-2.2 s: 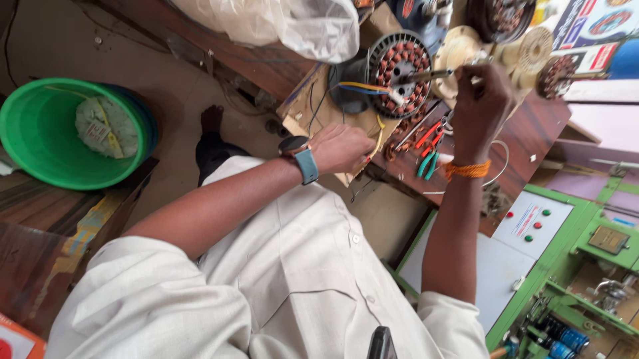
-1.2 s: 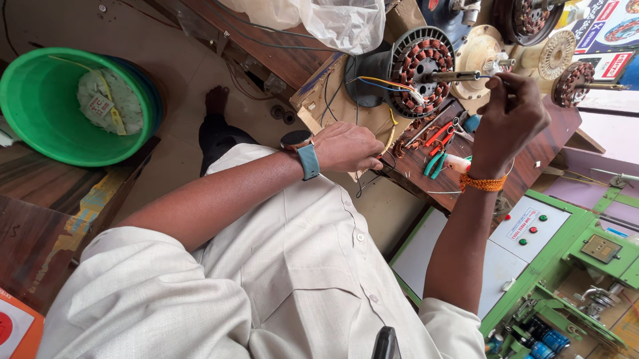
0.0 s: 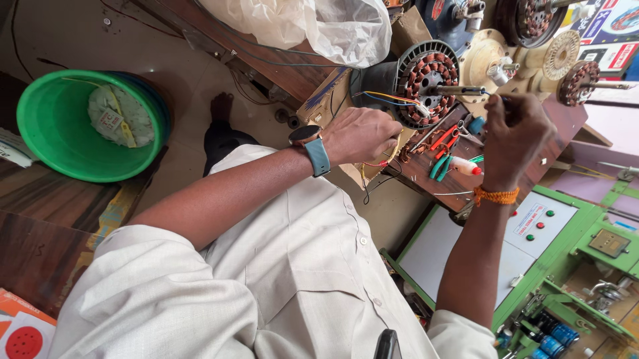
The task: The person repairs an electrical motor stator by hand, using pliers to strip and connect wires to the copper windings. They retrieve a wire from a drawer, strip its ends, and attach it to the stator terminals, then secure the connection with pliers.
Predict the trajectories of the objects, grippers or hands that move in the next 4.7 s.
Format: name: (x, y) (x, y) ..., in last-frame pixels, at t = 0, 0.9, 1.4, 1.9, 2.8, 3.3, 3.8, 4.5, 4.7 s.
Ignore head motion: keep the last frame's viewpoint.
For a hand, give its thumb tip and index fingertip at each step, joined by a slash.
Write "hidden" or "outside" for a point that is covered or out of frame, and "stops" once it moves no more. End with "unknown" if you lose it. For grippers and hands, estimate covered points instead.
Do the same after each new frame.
short blue wire: (490, 95) (496, 150) (494, 178) (514, 198) (492, 165) (503, 167) (470, 149) (543, 122) (539, 103)
left hand: (395, 144)/(385, 138) (467, 139)/(475, 136) (462, 149)/(460, 151) (482, 174)/(478, 170) (449, 151)/(446, 142) (452, 139)/(454, 128) (443, 119)/(433, 123) (382, 88)/(382, 90) (372, 35)/(373, 25)
right hand: (497, 97)/(500, 99) (518, 167)/(510, 169) (505, 185)/(510, 182) (529, 208)/(507, 199) (504, 164)/(497, 162) (509, 167)/(498, 164) (477, 149)/(470, 144) (559, 120)/(547, 127) (558, 103)/(550, 108)

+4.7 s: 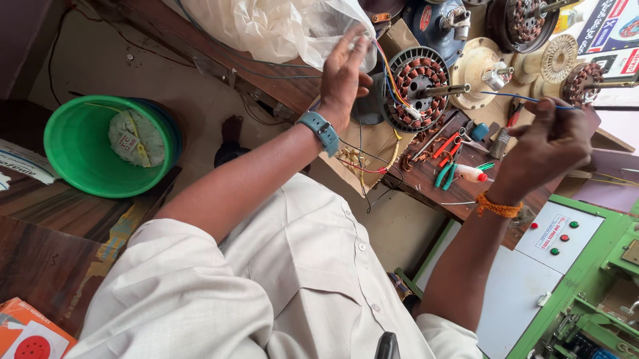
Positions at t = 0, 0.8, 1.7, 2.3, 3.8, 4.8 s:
short blue wire: (529, 99) (493, 93) (491, 89) (473, 91) stops
left hand: (359, 46)/(361, 38) (365, 68)/(373, 85) (377, 82)/(381, 98) (379, 85)/(381, 102) (388, 89)/(392, 108) (389, 76)/(395, 99)
right hand: (548, 98)/(542, 103) (504, 94)/(502, 100) (507, 88)/(509, 92) (479, 93)/(485, 97) (478, 94)/(484, 91) (480, 91)/(483, 87)

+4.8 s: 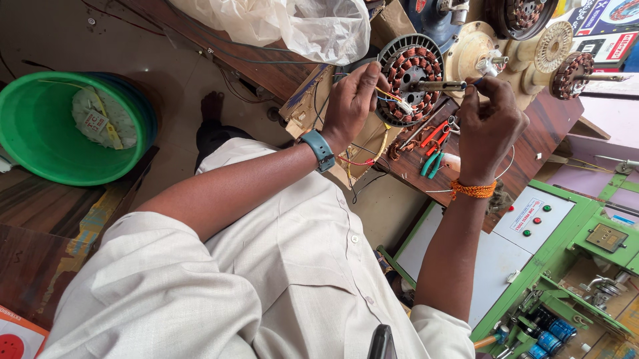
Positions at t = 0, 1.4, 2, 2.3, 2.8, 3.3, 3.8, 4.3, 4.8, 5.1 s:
left hand: (380, 68)/(385, 90) (401, 81)/(411, 73) (407, 73)/(415, 64) (411, 69)/(414, 60) (414, 60)/(433, 52) (360, 39)/(347, 66) (419, 4)/(426, 21) (411, 58)/(416, 58) (421, 62)/(423, 62) (427, 69)/(425, 64)
right hand: (472, 86)/(475, 82) (466, 75)/(467, 82) (474, 83)/(460, 79) (445, 89)/(442, 89) (427, 72)/(423, 58) (416, 61)/(418, 60) (419, 58)/(419, 54) (428, 65)/(432, 59) (437, 69)/(436, 62) (437, 67)/(434, 71)

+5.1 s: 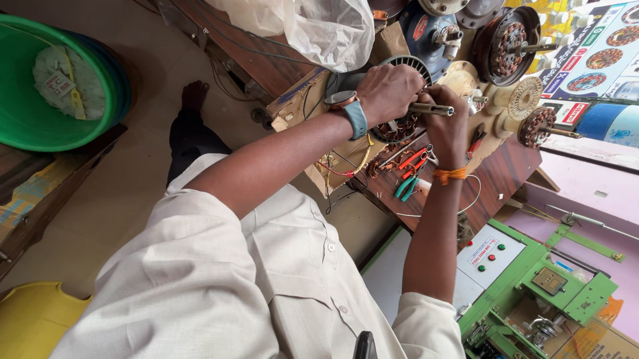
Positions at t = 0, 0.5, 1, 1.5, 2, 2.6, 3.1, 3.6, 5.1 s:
right hand: (423, 94)/(420, 98) (419, 99)/(426, 85) (420, 96)/(425, 89) (419, 94)/(421, 88) (423, 99)/(420, 94) (419, 93)/(419, 90) (425, 98)/(425, 88) (421, 93)/(423, 93) (446, 102)/(434, 101)

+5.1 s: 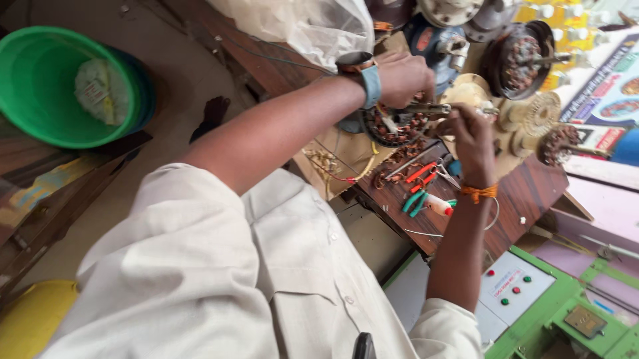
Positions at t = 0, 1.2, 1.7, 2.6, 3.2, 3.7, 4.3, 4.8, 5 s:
short blue wire: hidden hidden (453, 112) (468, 115) (468, 110) (446, 109) (448, 111) (448, 102) (450, 108)
left hand: (410, 94)/(427, 98) (391, 88)/(387, 88) (402, 93)/(405, 93) (403, 108)/(403, 107) (444, 114)/(438, 103) (438, 118)/(437, 96) (435, 100)/(433, 99) (449, 103)/(437, 98) (449, 102)/(440, 95)
right hand: (451, 110)/(439, 109) (457, 168)/(452, 162) (459, 116)/(461, 110) (492, 106)/(494, 110) (484, 129)/(482, 126) (394, 134)/(409, 130) (397, 136)/(406, 133) (414, 136)/(416, 137) (406, 128)/(410, 128)

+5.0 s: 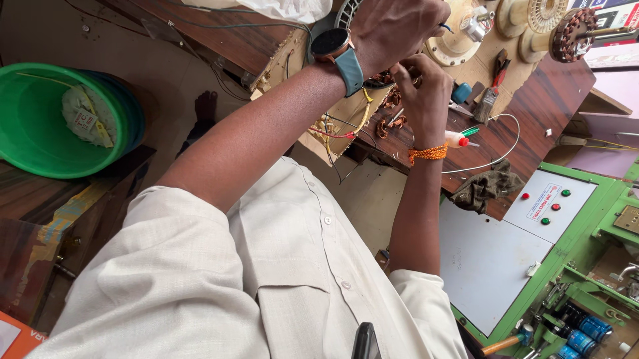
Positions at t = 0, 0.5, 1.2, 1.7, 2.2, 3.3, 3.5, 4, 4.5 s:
short blue wire: (444, 27) (456, 21) (454, 17) (452, 13) (471, 15) (480, 11) (482, 10) (460, 29) (470, 23)
copper-wound motor stator with shaft and leads: (381, 43) (391, 40) (384, 34) (388, 34) (396, 34) (385, 31) (389, 33) stops
left hand: (442, 21)/(429, 15) (453, 21)/(441, 4) (435, 29)/(436, 20) (450, 23)/(447, 10) (467, 20)/outside outside (471, 18)/outside (434, 17)/(435, 12) (440, 12)/(444, 5)
right hand: (400, 66)/(405, 64) (398, 78)/(411, 58) (408, 56)/(412, 53) (406, 55)/(413, 48) (407, 47)/(418, 42) (391, 44)/(407, 38) (401, 59)/(413, 49) (400, 56)/(408, 54) (420, 50)/(426, 50)

